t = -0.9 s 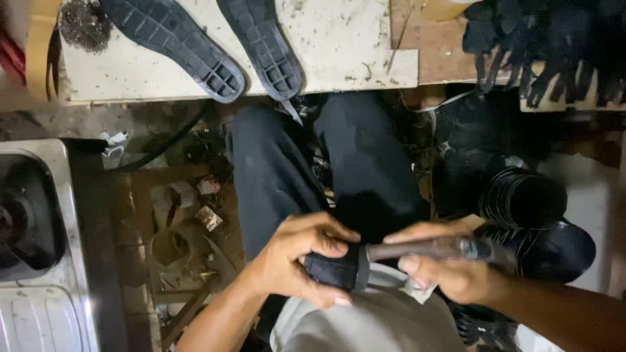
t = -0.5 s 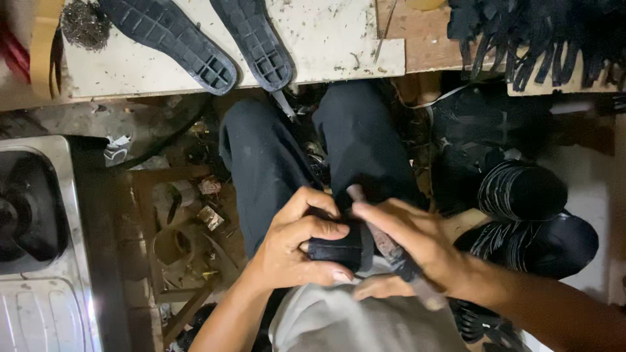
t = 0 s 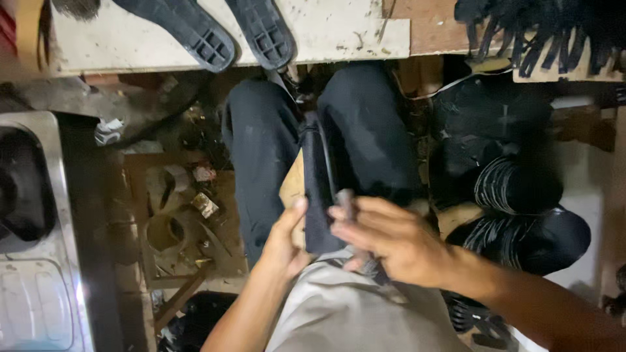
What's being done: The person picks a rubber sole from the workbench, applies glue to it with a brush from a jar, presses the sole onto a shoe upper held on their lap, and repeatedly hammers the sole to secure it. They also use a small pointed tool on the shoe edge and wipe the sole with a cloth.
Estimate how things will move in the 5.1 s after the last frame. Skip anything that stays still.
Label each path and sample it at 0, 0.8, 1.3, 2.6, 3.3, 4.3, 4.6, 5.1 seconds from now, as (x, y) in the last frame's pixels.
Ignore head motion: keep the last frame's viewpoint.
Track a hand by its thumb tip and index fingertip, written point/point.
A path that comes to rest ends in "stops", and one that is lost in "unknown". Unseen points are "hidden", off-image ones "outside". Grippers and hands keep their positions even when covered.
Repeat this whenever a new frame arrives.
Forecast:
black shoe on a wooden last: (315, 191) (334, 195) (334, 190) (304, 117) (310, 113) (306, 110) (316, 110) (314, 112)
metal hammer with white-wrapped handle: (366, 250) (415, 210) (403, 191) (477, 233) (366, 141) (365, 117) (378, 134) (426, 118)
left hand: (300, 198)/(328, 201) (326, 209)/(335, 195) (327, 208)/(340, 195) (251, 123)/(250, 106) (263, 122)/(260, 105) (304, 143)/(294, 71) (304, 140)/(299, 71) (299, 141)/(294, 82)
right hand: (354, 259)/(343, 223) (389, 218)/(384, 218) (365, 194)/(365, 197) (450, 235)/(434, 181) (355, 169)/(358, 154) (371, 163)/(374, 147) (365, 168)/(368, 162) (403, 162)/(408, 140)

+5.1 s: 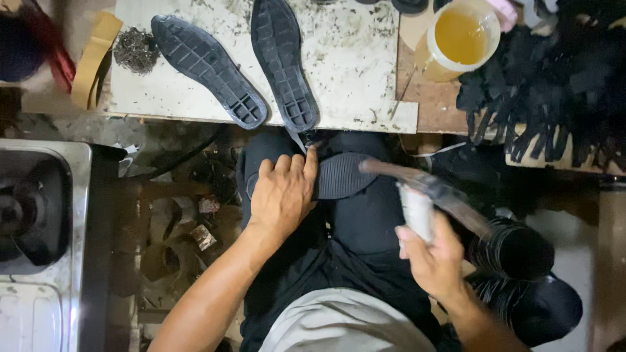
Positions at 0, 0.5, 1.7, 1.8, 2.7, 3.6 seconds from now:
black shoe on a wooden last: (324, 176) (324, 178) (318, 168) (316, 162) (308, 169) (316, 177)
metal hammer with white-wrapped handle: (423, 192) (445, 181) (357, 221) (355, 212) (383, 248) (346, 203)
left hand: (308, 199)/(309, 150) (306, 194)/(310, 152) (311, 202)/(306, 141) (295, 203)/(296, 140) (285, 203)/(253, 162) (290, 211)/(260, 171)
right hand: (401, 229)/(406, 208) (407, 207)/(411, 197) (356, 243)/(364, 232) (357, 233)/(369, 227) (340, 280)/(326, 249) (348, 232)/(353, 214)

